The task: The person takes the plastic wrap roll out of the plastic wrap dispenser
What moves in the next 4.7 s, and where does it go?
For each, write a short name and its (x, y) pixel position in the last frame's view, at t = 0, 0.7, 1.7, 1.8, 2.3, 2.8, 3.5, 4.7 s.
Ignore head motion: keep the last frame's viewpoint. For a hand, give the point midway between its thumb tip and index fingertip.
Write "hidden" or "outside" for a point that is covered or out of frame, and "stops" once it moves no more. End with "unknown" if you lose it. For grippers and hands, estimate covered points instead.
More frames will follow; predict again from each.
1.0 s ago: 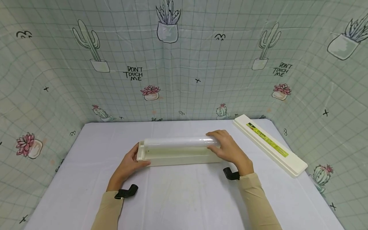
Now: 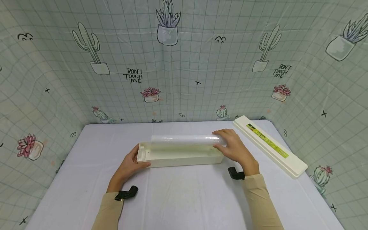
plastic wrap roll: (189, 140) (194, 137) (199, 133) (200, 133) (203, 132) (204, 132) (206, 133) (209, 130)
right hand: (214, 139) (218, 137) (224, 136) (225, 136) (226, 135) (227, 136) (228, 136) (231, 135)

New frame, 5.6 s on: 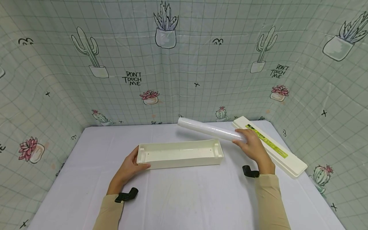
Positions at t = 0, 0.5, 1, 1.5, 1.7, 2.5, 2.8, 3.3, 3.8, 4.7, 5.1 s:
plastic wrap roll: (213, 130) (215, 130) (217, 130) (218, 131) (219, 131) (219, 132) (219, 132) (220, 134) (220, 135) stops

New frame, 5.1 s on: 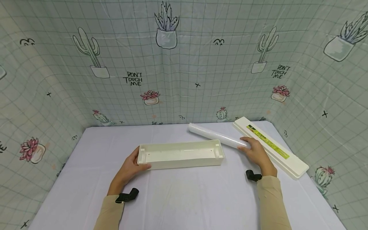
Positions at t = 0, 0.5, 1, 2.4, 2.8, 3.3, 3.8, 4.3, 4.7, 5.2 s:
right hand: (240, 142) (240, 142) (240, 143) (238, 144) (238, 145) (239, 148) (240, 149) stops

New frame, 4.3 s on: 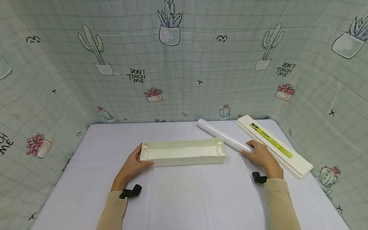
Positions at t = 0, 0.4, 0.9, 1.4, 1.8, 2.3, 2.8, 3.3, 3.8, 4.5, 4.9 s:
plastic wrap roll: (228, 138) (228, 138) (229, 138) (230, 139) (232, 139) (231, 138) (233, 139) (237, 140) (240, 141) (243, 141) (244, 142)
right hand: (244, 147) (244, 148) (245, 149) (247, 149) (247, 148) (246, 147) (248, 147) (252, 149) (255, 150) (258, 151) (259, 152)

